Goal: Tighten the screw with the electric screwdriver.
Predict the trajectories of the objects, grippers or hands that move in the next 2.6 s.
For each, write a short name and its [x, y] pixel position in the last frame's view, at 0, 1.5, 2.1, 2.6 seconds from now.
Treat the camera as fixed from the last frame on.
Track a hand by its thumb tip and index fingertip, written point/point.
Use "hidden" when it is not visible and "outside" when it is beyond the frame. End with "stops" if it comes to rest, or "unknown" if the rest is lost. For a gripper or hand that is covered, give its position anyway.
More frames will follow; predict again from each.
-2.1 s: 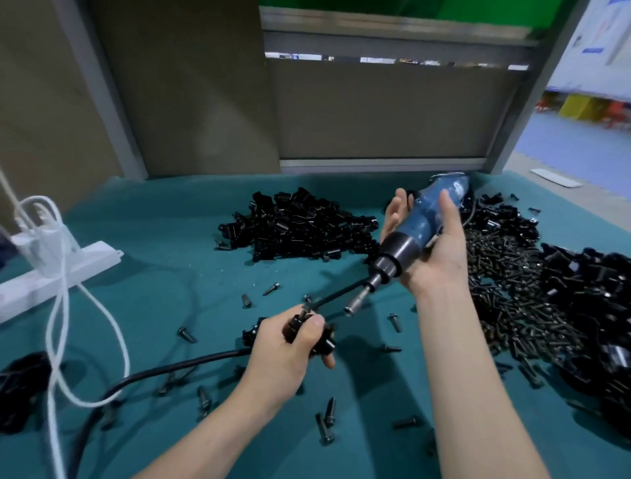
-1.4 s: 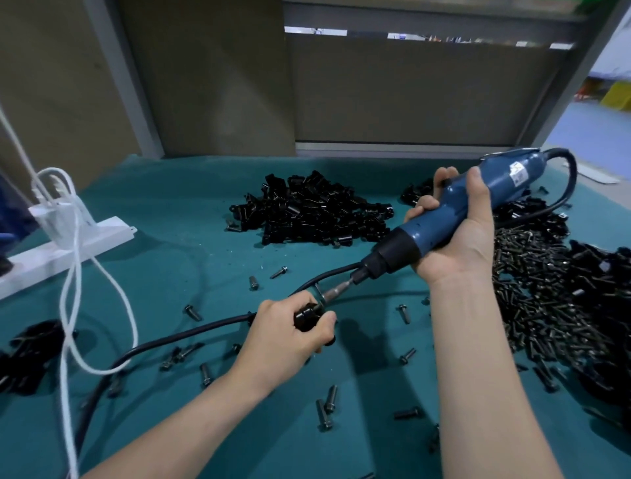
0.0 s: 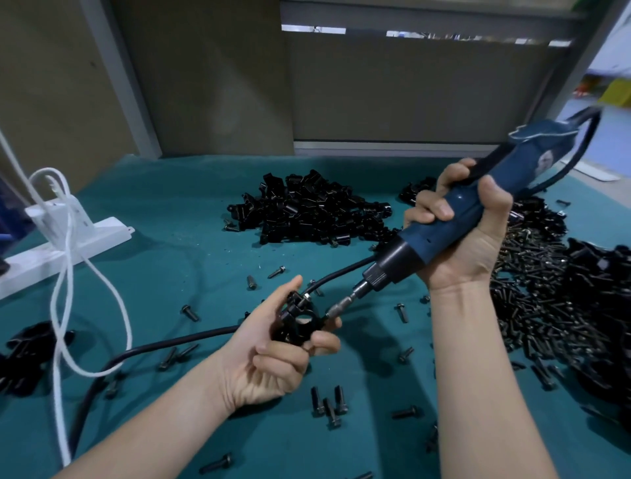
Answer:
blue electric screwdriver: [463, 207] [441, 216] [446, 213] [436, 219]
right hand: [481, 182]/[461, 166] [451, 177]/[442, 176] [465, 179]/[446, 171] [459, 187]/[443, 176]

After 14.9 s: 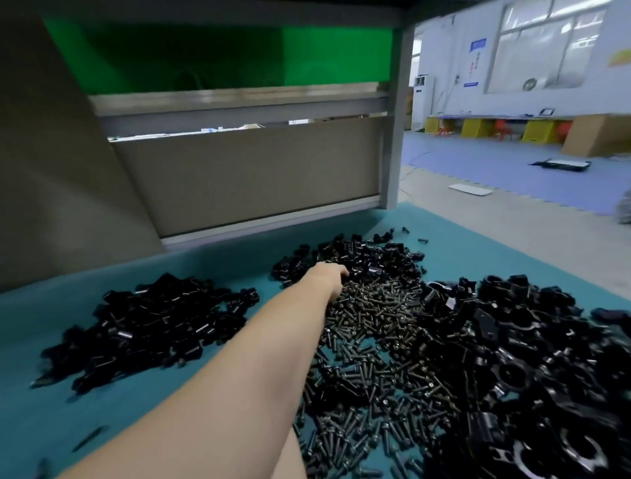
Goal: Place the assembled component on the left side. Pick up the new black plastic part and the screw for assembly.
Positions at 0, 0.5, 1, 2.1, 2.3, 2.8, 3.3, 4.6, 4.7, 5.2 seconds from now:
blue electric screwdriver: hidden hidden [240, 392] [246, 380] [239, 378] [179, 424] stops
small black plastic clamp half: [342, 274] [281, 227] hidden [120, 301] [35, 384] outside outside outside stops
black plastic clamp half with stem: hidden hidden [239, 301] [128, 317] [52, 395] outside outside outside outside outside
left hand: [333, 282]/[345, 272] [279, 237]/[285, 243] [248, 312]/[234, 305] [106, 263]/[126, 301] [6, 337]/[52, 361] outside outside outside outside outside

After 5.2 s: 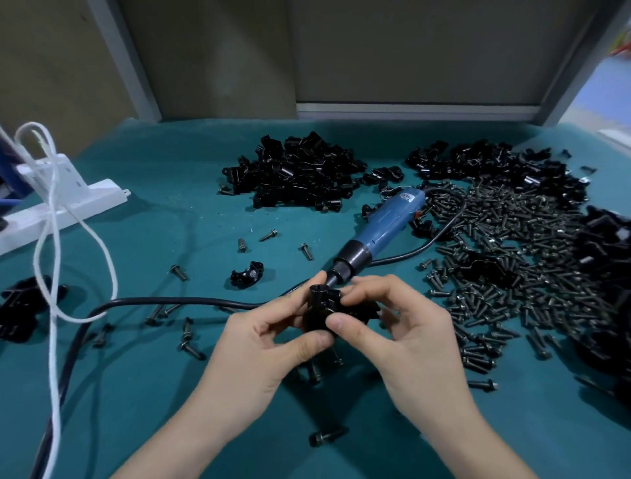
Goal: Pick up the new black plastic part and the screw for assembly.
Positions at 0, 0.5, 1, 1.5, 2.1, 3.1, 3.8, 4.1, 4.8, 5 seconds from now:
small black plastic clamp half: [315, 309] [368, 335] [410, 322] [413, 326] [413, 337] [408, 344] [407, 343] [408, 342] [406, 341] [402, 346]
black plastic clamp half with stem: [350, 309] [390, 331] [432, 322] [436, 327] [437, 341] [433, 349] [432, 349] [432, 349] [428, 349] [422, 355]
dark metal screw: hidden hidden hidden hidden hidden hidden [489, 301] [470, 281] [418, 332] [408, 337]
left hand: [335, 347]/[331, 274] [382, 347]/[420, 286] [424, 345]/[422, 305] [424, 354]/[419, 315] [424, 371]/[420, 326] [421, 373]/[421, 329] [419, 373]/[419, 328] [422, 372]/[419, 329] stops
right hand: [322, 325]/[340, 300] [375, 355]/[386, 297] [428, 348]/[422, 316] [428, 352]/[424, 321] [471, 334]/[460, 295] [517, 304]/[505, 305] [493, 313]/[480, 304] [469, 281]/[464, 276] [417, 327]/[414, 326] [412, 337]/[406, 331]

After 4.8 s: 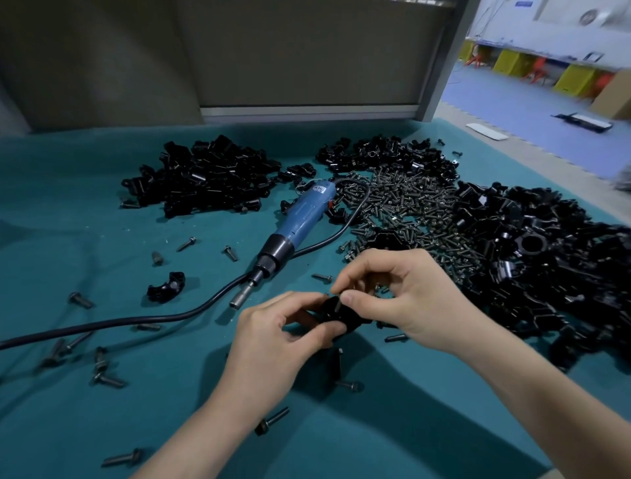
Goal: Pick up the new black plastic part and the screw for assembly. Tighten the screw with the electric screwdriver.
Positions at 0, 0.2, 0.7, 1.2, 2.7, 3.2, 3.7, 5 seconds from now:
blue electric screwdriver: [295, 225] [295, 225] [295, 225] [295, 225] [295, 225] [295, 225] [295, 225] [328, 190]
small black plastic clamp half: [329, 312] [327, 317] [331, 319] [327, 306] [329, 311] [319, 292] [239, 282] [153, 254]
black plastic clamp half with stem: [348, 314] [344, 320] [355, 325] [347, 307] [349, 311] [342, 294] [275, 277] [179, 247]
dark metal screw: [337, 301] [330, 308] [331, 309] [325, 298] [328, 302] [324, 282] [251, 267] [149, 233]
left hand: [342, 330]/[342, 300] [343, 332]/[341, 302] [344, 339]/[344, 301] [331, 326]/[333, 294] [335, 334]/[337, 299] [335, 304]/[325, 265] [273, 276]/[280, 245] [182, 230]/[186, 238]
right hand: [337, 298]/[333, 296] [335, 308]/[328, 303] [325, 315]/[338, 311] [430, 245]/[416, 245] [350, 306]/[350, 299] [340, 280]/[325, 286] [272, 261]/[260, 265] [339, 143]/[327, 159]

